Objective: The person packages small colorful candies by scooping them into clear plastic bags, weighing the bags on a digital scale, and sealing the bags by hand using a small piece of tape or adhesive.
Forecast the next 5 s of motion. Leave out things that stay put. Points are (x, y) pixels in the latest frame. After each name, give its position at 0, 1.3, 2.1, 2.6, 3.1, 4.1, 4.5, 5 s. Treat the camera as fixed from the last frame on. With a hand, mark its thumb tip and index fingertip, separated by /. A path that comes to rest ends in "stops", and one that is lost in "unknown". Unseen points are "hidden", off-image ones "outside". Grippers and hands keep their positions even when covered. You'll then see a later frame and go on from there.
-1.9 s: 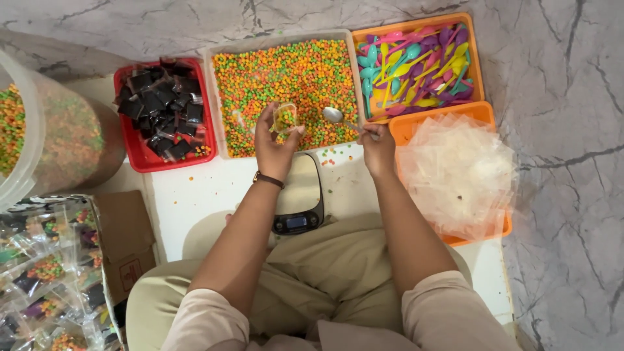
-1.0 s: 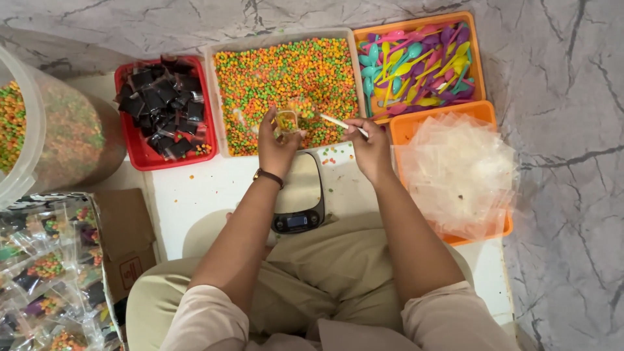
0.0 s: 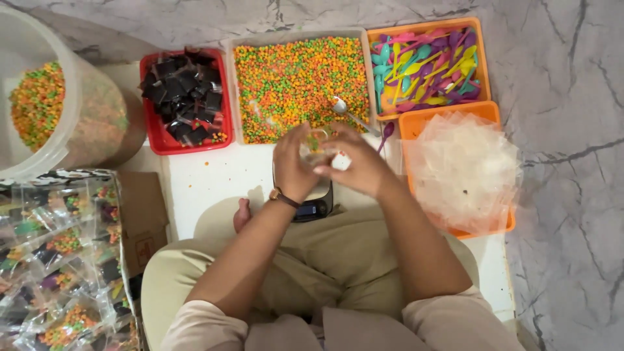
small clear plastic bag: (314, 146) (310, 173) (310, 173) (291, 187) (238, 194) (202, 188) (232, 189) (251, 273)
small black sachet: hidden hidden hidden hidden hidden (177, 99) (212, 125) (259, 271)
left hand: (327, 157)/(308, 122) (243, 192)/(235, 182) (242, 190)/(239, 182) (279, 227)/(246, 177) (263, 213)/(242, 169) (205, 198)/(212, 163) (256, 197)/(226, 165) (287, 289)/(239, 245)
right hand: (323, 165)/(325, 145) (341, 164)/(346, 161) (338, 167)/(341, 159) (301, 184)/(307, 184) (243, 138)/(241, 134) (181, 102)/(176, 89) (219, 140)/(224, 124) (263, 276)/(258, 263)

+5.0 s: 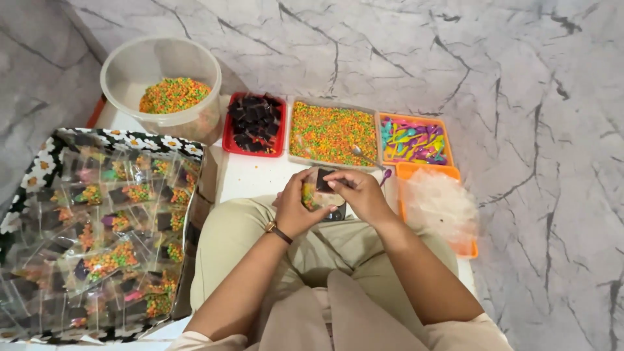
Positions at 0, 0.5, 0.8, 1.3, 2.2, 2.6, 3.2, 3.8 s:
small clear plastic bag: (312, 194) (332, 213) (343, 224) (343, 280) (356, 255) (362, 264) (369, 266) (365, 259)
small black sachet: (326, 180) (353, 197) (368, 224) (362, 230) (354, 239) hidden hidden (367, 250)
left hand: (334, 208)/(312, 169) (355, 232)/(336, 184) (364, 249)/(357, 199) (357, 269)/(376, 243) (362, 248)/(359, 226) (369, 252)/(369, 246) (374, 253)/(374, 251) (365, 245)/(370, 244)
right hand: (328, 183)/(326, 176) (358, 213)/(359, 199) (375, 230)/(373, 232) (364, 270)/(368, 277) (368, 250)/(368, 243) (370, 268)/(366, 257) (381, 264)/(375, 256) (373, 245)/(375, 245)

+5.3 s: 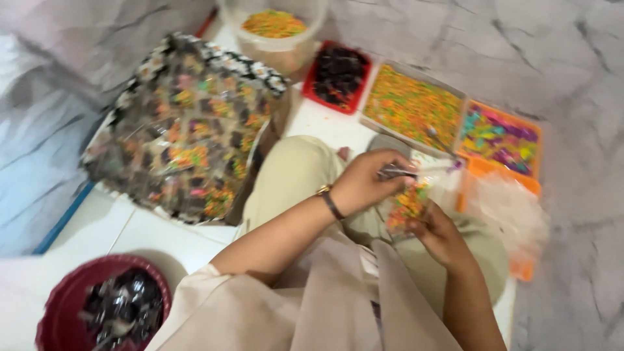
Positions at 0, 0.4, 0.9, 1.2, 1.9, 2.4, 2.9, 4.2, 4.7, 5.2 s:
small clear plastic bag: (409, 202) (371, 197) (205, 133) (213, 135) hidden hidden hidden hidden hidden hidden
small black sachet: (394, 174) (355, 184) (189, 133) (198, 137) hidden hidden hidden hidden hidden hidden
small clear plastic bag: hidden hidden hidden hidden hidden hidden hidden (455, 170) (417, 192) (410, 188)
left hand: (406, 185)/(410, 170) (351, 197)/(355, 182) (199, 139)/(191, 132) (210, 140)/(202, 139) (241, 153)/(228, 142) (321, 125)/(322, 125) (317, 133)/(319, 131) (348, 144)/(343, 125) (413, 210)/(427, 163) (394, 183)/(401, 138)
right hand: (413, 226)/(410, 203) (395, 215)/(390, 201) (453, 191)/(446, 189) (462, 199)/(455, 196) (461, 202)/(455, 196) (513, 235)/(509, 229) (488, 249)/(490, 246) (474, 186)/(474, 176) (430, 202)/(427, 192) (425, 202)/(424, 195)

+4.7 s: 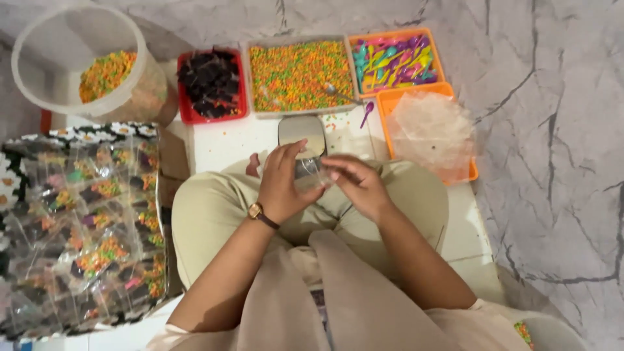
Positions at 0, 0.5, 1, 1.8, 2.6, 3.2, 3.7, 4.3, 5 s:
metal spoon: (341, 95) (341, 95) (341, 95) (341, 95) (341, 95) (341, 95) (340, 106) (302, 98) (291, 107)
small clear plastic bag: (314, 171) (304, 173) (310, 160) (314, 136) (300, 118) (303, 118) (297, 121) (291, 111) (287, 108)
small teal plastic spoon: hidden hidden hidden hidden (369, 81) (315, 106) (293, 122) (285, 118) (280, 114)
left hand: (323, 188)/(305, 139) (289, 176)/(264, 131) (306, 170)/(277, 126) (320, 146)/(311, 110) (309, 129)/(295, 100) (313, 129)/(298, 97) (308, 130)/(297, 98) (300, 115)/(291, 93) (300, 112)/(289, 88)
right hand: (331, 173)/(323, 165) (324, 178)/(321, 171) (334, 165)/(336, 155) (316, 138)/(316, 136) (365, 88)/(373, 83) (310, 114)/(311, 103) (347, 114)/(360, 102) (312, 112)/(314, 111) (303, 117)/(303, 119)

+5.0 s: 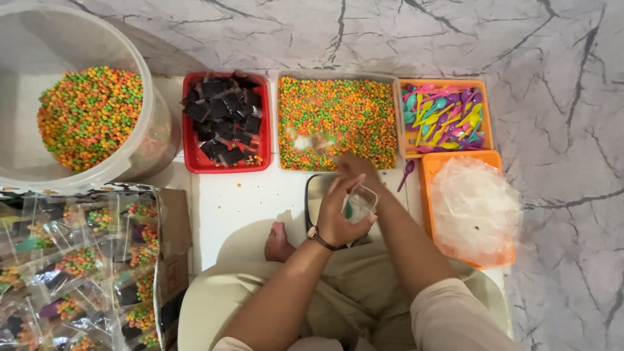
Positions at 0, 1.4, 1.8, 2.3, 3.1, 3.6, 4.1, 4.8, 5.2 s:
metal spoon: (330, 152) (423, 151) (394, 164) (404, 157) (424, 149) (392, 168) (416, 152) (390, 165) (405, 154)
small clear plastic bag: (360, 204) (346, 184) (348, 151) (363, 147) (357, 147) (359, 154) (372, 156) (363, 152) (364, 155)
left hand: (378, 215)/(363, 175) (355, 195)/(334, 157) (361, 163)/(340, 131) (374, 158)/(359, 123) (370, 155)/(351, 127) (371, 162)/(354, 136) (382, 161)/(365, 133) (374, 162)/(356, 133) (378, 162)/(358, 135)
right hand: (342, 168)/(341, 169) (432, 162)/(430, 155) (414, 163)/(407, 164) (429, 159)/(423, 160) (432, 157)/(429, 152) (416, 170)/(410, 167) (432, 160)/(428, 157) (408, 167)/(402, 166) (426, 161)/(420, 156)

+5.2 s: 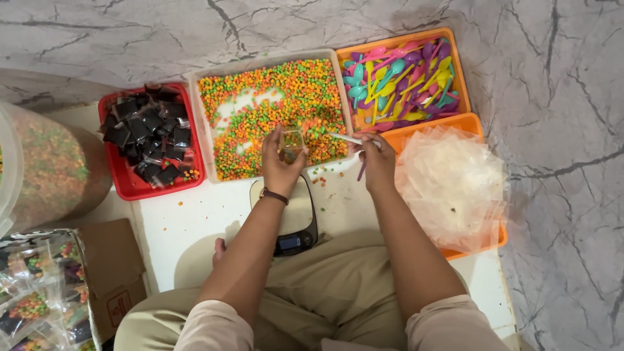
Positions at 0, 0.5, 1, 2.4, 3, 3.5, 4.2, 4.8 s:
metal spoon: (336, 136) (334, 119) (333, 151) (322, 150) (328, 130) (340, 135) (327, 146) (327, 146)
small clear plastic bag: (291, 144) (288, 137) (286, 142) (282, 143) (291, 142) (283, 140) (276, 211) (270, 271)
small teal plastic spoon: hidden hidden hidden hidden hidden hidden (280, 224) (269, 271)
left hand: (308, 149)/(279, 123) (304, 143)/(275, 118) (302, 148)/(276, 124) (298, 148)/(272, 125) (306, 146)/(281, 124) (297, 148)/(274, 123) (300, 219)/(250, 182) (293, 290)/(234, 240)
right hand: (362, 139)/(355, 134) (359, 137)/(351, 130) (354, 147)/(349, 146) (342, 151)/(337, 148) (355, 137)/(347, 133) (358, 143)/(353, 136) (288, 219)/(283, 216) (287, 267)/(283, 263)

